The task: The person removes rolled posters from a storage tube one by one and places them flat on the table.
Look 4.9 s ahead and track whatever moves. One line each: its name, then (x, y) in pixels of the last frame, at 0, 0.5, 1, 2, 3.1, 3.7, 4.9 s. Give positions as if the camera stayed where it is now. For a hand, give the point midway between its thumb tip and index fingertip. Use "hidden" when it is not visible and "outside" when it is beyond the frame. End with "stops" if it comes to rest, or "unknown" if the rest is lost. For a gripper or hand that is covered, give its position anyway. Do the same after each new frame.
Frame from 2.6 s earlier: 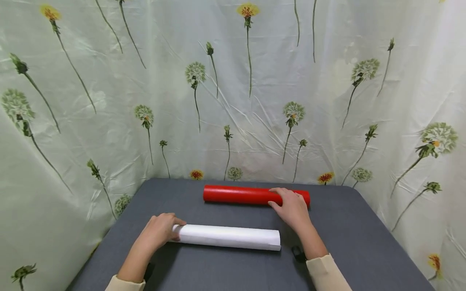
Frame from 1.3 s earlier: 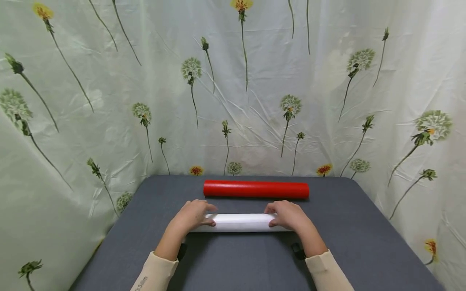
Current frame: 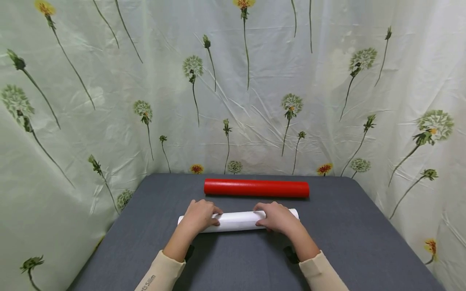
rolled racing poster with white back: (239, 221) (239, 222) (241, 223) (239, 235) (253, 226) stops
left hand: (219, 222) (218, 223) (217, 229) (235, 232) (252, 227) (258, 220) (258, 229)
right hand: (253, 221) (253, 222) (255, 220) (253, 218) (259, 228) (259, 222) (261, 223)

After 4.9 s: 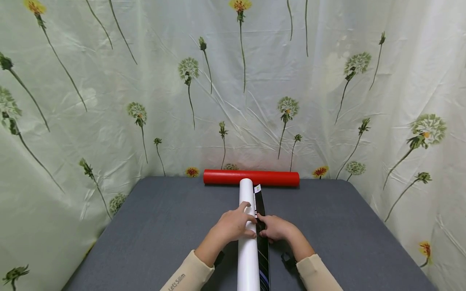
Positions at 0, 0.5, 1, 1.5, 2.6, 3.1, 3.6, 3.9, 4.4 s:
left hand: (255, 233) (255, 234) (254, 235) (257, 237) (251, 236) (247, 234) stops

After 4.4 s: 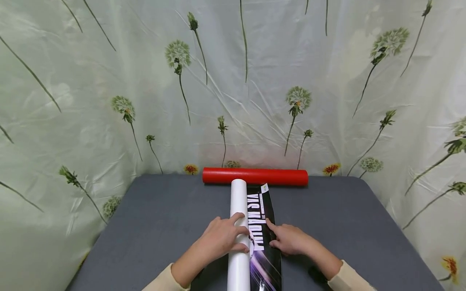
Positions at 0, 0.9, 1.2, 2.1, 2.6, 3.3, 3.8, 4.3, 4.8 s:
left hand: (247, 245) (244, 247) (244, 245) (243, 249) (242, 252) (242, 257) (239, 256) stops
right hand: (265, 234) (267, 237) (267, 236) (271, 237) (273, 238) (275, 242) (275, 242) stops

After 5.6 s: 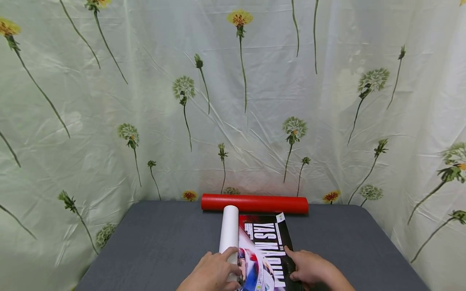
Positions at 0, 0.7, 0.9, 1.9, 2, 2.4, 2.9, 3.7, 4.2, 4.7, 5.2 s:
left hand: (238, 286) (236, 284) (235, 284) (232, 284) (231, 283) (230, 285) (230, 285) (227, 287) (225, 285) (222, 285) (219, 285)
right hand: (285, 269) (286, 269) (286, 269) (287, 269) (287, 268) (287, 268) (287, 267) (289, 267) (291, 267) (294, 266) (295, 265)

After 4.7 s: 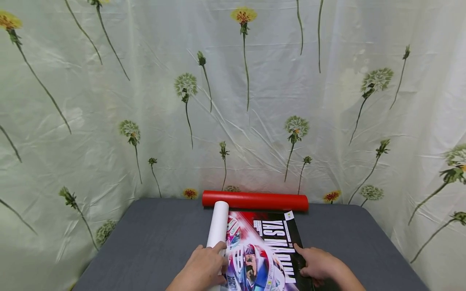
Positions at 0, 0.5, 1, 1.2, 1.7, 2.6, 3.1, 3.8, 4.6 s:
left hand: (223, 283) (221, 283) (217, 282) (216, 281) (217, 282) (215, 281) (215, 277) (213, 274) (210, 273)
right hand: (295, 264) (295, 264) (297, 262) (298, 262) (300, 262) (302, 262) (303, 262) (306, 262) (307, 263)

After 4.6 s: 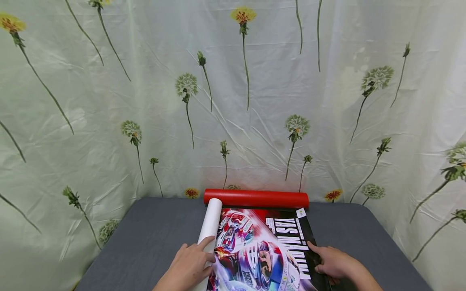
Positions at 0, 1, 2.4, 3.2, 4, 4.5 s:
left hand: (212, 271) (208, 270) (202, 270) (197, 270) stops
right hand: (309, 261) (312, 262) (315, 262) (319, 263) (326, 263) (330, 264)

